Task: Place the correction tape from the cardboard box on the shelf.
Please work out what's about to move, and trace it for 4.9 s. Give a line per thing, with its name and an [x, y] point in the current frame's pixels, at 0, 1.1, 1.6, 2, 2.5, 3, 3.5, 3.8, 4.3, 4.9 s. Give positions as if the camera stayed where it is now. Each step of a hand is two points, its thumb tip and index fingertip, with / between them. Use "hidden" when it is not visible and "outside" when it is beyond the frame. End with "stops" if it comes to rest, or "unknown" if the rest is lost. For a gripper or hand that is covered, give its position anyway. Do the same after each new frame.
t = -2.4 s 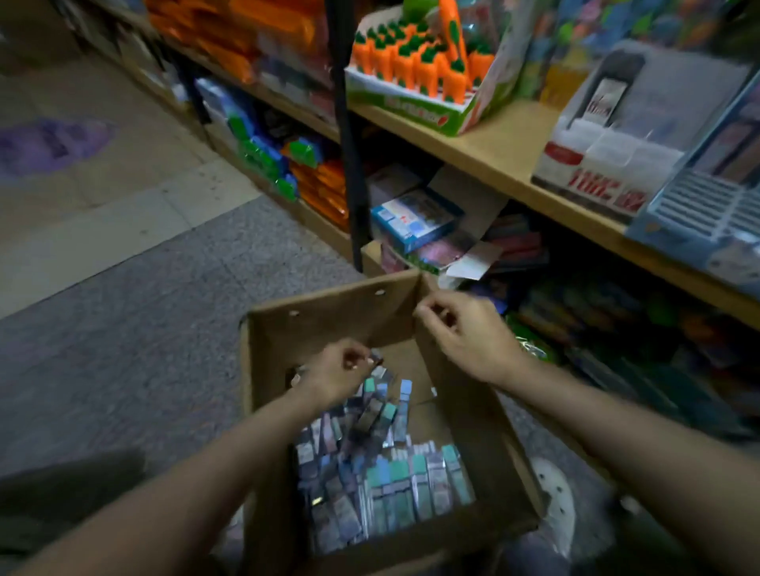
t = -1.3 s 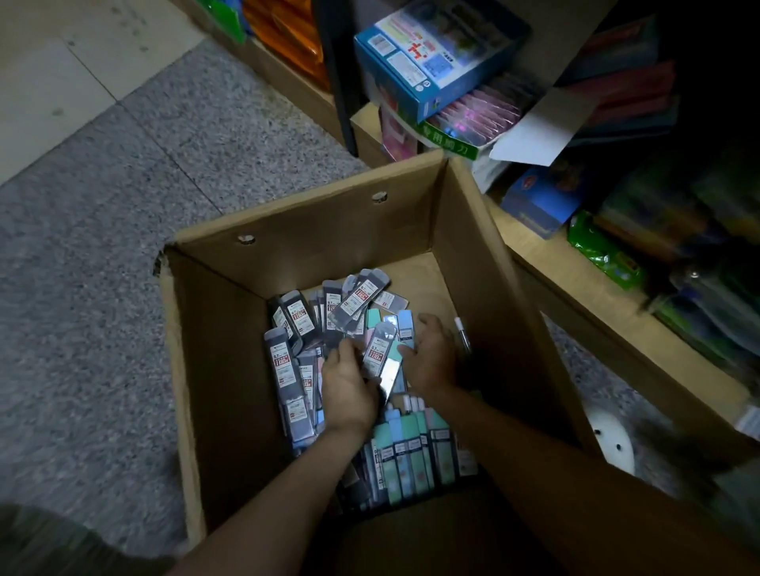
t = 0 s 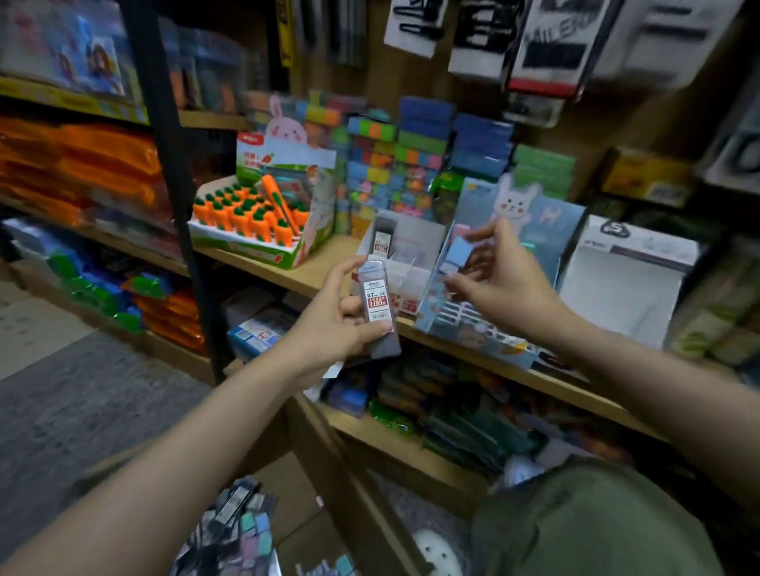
grey lead case with white label: [378, 306] [397, 304] [399, 303] [401, 302] [397, 278] [386, 217] [376, 233] [376, 241] stops
slim blue-capped case: [445, 279] [500, 266] [499, 265] [499, 268] [500, 265] [501, 261] stops
left hand: [387, 324]/[372, 261] [407, 317]/[385, 261] [410, 319]/[385, 260] [412, 317]/[400, 272] [400, 290]/[403, 270] [381, 303]/[372, 256] [374, 302]/[373, 254] [373, 304]/[371, 253] [370, 312]/[358, 250] [364, 312]/[357, 254]
right hand: [442, 273]/[465, 244] [505, 236]/[513, 230] [508, 239]/[515, 233] [512, 242]/[517, 241] [397, 252]/[396, 233] [393, 195]/[395, 178] [380, 213]/[378, 194] [388, 230]/[380, 208] [402, 233]/[395, 207] [397, 254]/[386, 215]

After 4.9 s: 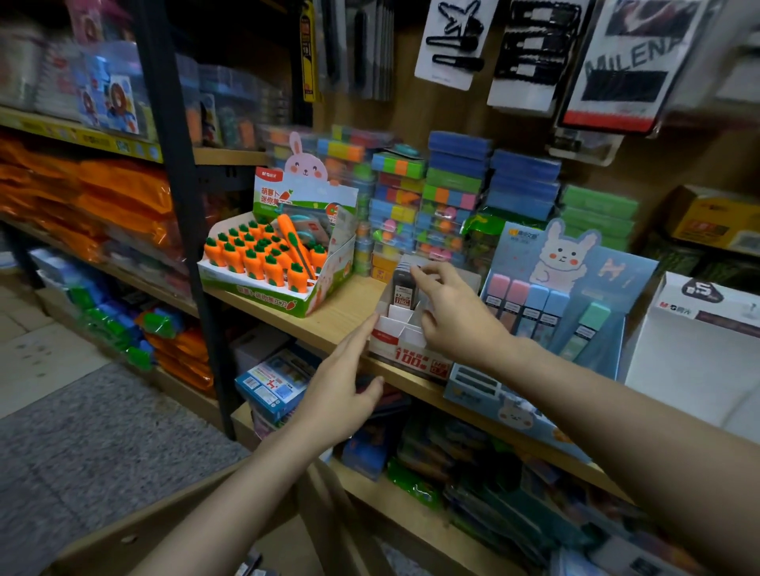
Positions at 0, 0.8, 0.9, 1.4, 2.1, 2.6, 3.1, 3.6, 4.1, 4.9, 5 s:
slim green-capped case: hidden hidden hidden hidden outside outside outside [316, 501] [559, 377] [605, 337] [599, 335]
grey lead case with white label: hidden hidden hidden hidden outside outside outside [265, 491] [445, 406] [455, 386] [454, 385]
left hand: [384, 376]/[378, 308] [363, 394]/[364, 337] [332, 415]/[339, 369] outside outside outside outside [270, 498]/[283, 482] [451, 412]/[453, 395] [459, 379]/[464, 372] [457, 379]/[463, 372]
right hand: [424, 308]/[411, 262] [414, 272]/[407, 242] [414, 283]/[398, 266] outside outside outside outside [313, 476]/[321, 467] [552, 343]/[578, 311] [613, 314]/[634, 307] [606, 314]/[629, 307]

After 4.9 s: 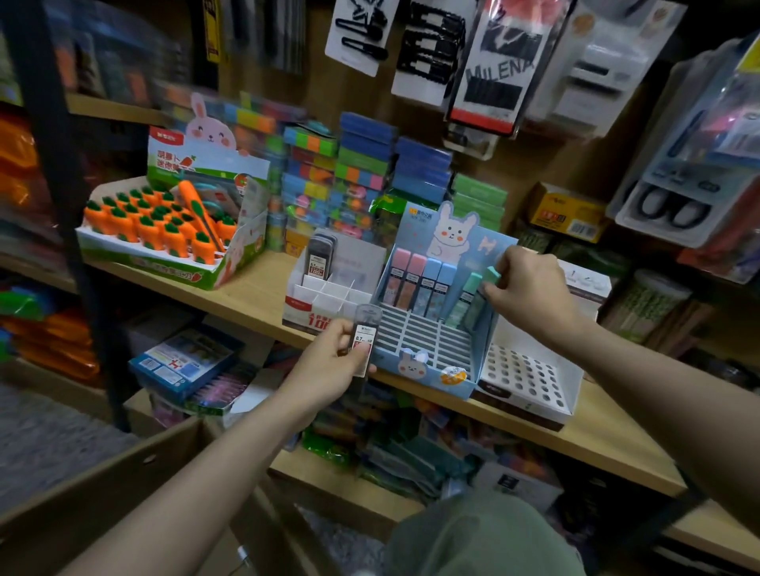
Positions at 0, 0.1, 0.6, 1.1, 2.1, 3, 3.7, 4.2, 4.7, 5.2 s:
slim green-capped case: [480, 298] [475, 297] [471, 300] [472, 301] [444, 283] stops
grey lead case with white label: [362, 344] [361, 344] [360, 344] [359, 343] [277, 283] [286, 284] [352, 242] [348, 262] stops
left hand: [366, 339]/[370, 333] [364, 339]/[369, 333] [362, 338]/[369, 328] [362, 339]/[369, 329] [277, 275]/[284, 268] [287, 272]/[293, 261] [309, 288]/[293, 279] [302, 276]/[298, 277] [299, 277]/[299, 275] [290, 323]/[285, 311]
right hand: [486, 280]/[500, 275] [482, 281]/[497, 275] [485, 281]/[485, 275] [468, 301]/[488, 290] [321, 241]/[327, 228] [316, 232]/[316, 227] [361, 216]/[362, 206] [348, 242]/[352, 226] [348, 241]/[348, 233] [316, 296]/[305, 291]

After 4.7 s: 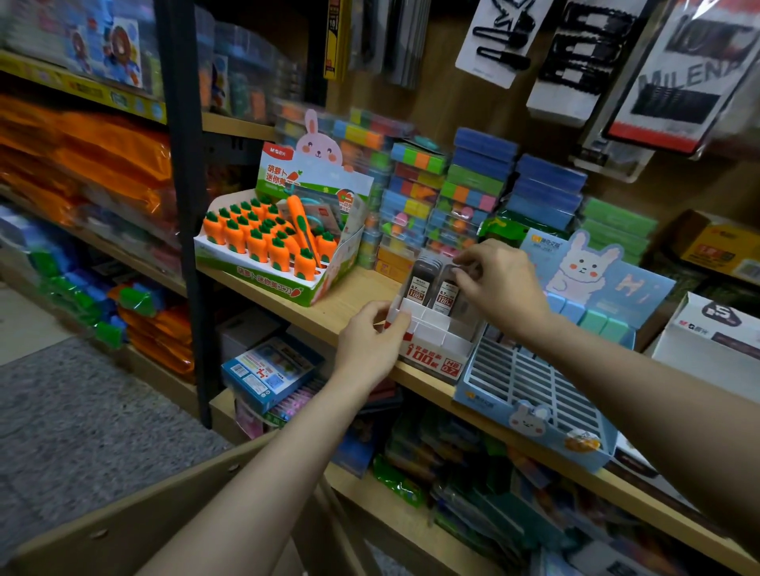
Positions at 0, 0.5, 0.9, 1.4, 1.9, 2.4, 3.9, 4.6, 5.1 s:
grey lead case with white label: hidden hidden hidden hidden outside outside [403, 355] [431, 382] [439, 380]
slim blue-capped case: hidden hidden outside outside outside outside [536, 281] [557, 332] [544, 330]
left hand: [403, 303]/[398, 299] [394, 355]/[389, 341] outside outside outside outside [410, 353]/[396, 300] [438, 386]/[435, 361] [446, 382]/[442, 354]
right hand: [456, 267]/[456, 258] [431, 332]/[419, 324] outside outside outside outside/[245, 549] [542, 252]/[556, 237] [562, 313]/[567, 296] [549, 322]/[553, 297]

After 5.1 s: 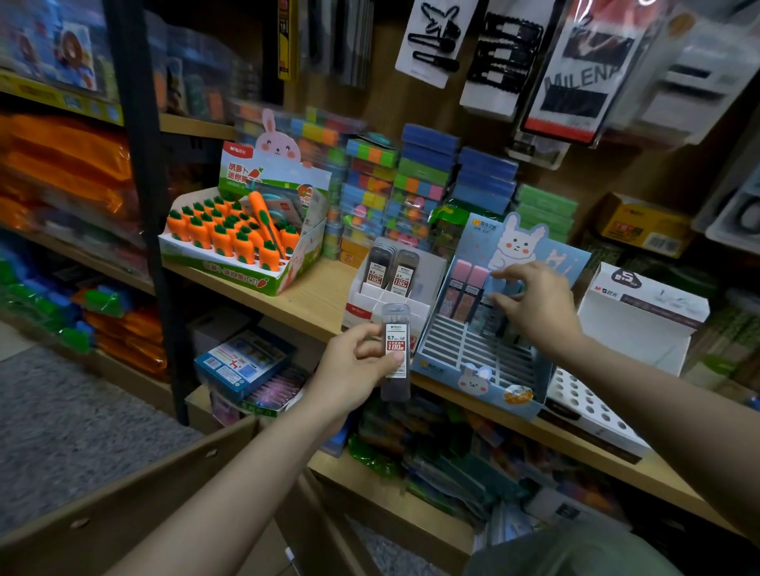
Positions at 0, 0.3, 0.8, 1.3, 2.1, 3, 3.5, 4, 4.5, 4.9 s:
grey lead case with white label: [395, 352] [399, 335] [421, 247] [402, 276] stops
grey lead case with white label: hidden hidden hidden hidden hidden hidden hidden outside outside [199, 512]
slim pink-capped case: hidden hidden hidden hidden hidden hidden hidden outside outside [260, 488]
left hand: [401, 352]/[397, 328] [402, 338]/[401, 313] [377, 330]/[366, 284] [380, 333]/[375, 286] outside outside outside outside outside [221, 528]/[187, 468]
right hand: [491, 296]/[494, 274] [423, 287]/[426, 251] [434, 220]/[439, 210] [406, 255]/[410, 245] [246, 553]/[233, 530] outside/[179, 550] [204, 569]/[211, 542] outside/[225, 567] outside/[250, 565] [251, 475]/[267, 441]

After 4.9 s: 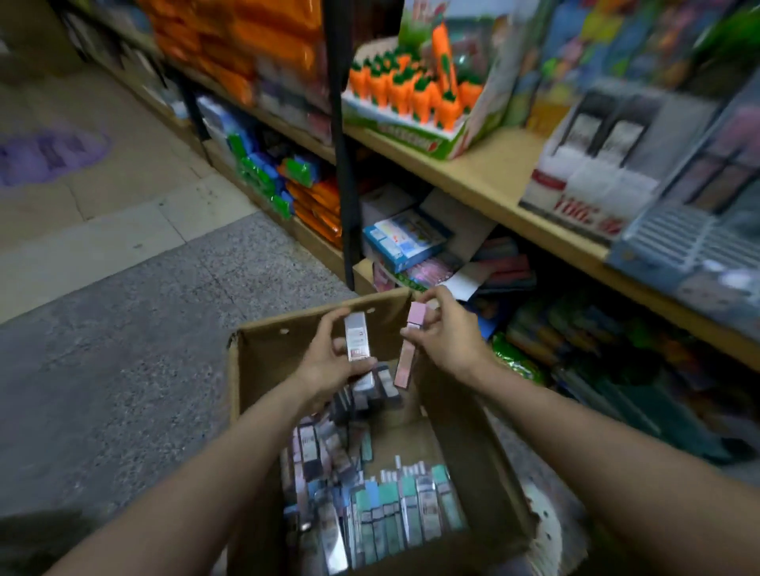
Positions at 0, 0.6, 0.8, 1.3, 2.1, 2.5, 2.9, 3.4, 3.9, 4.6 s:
grey lead case with white label: [359, 348] [517, 237] [530, 234] [556, 199] [578, 183] [587, 187] [618, 172] [656, 102] [616, 147] [617, 148]
slim pink-capped case: [408, 344] [640, 245] [713, 213] outside [729, 144] [718, 155] [711, 164] [702, 176] stops
left hand: [375, 365]/[352, 313] [519, 236]/[507, 227] [550, 208]/[551, 203] [586, 199]/[601, 155] [591, 186]/[600, 162] [598, 190]/[606, 164] [624, 176]/[635, 147] [576, 188]/[572, 141] [571, 214]/[585, 142] [391, 363]/[396, 337]
right hand: [402, 331]/[418, 307] [638, 215]/[683, 180] [718, 184]/outside outside [736, 130]/outside [731, 143]/[750, 123] [650, 104]/[656, 86] [686, 47]/[724, 20] [628, 112]/[638, 99] [459, 357]/[439, 338]

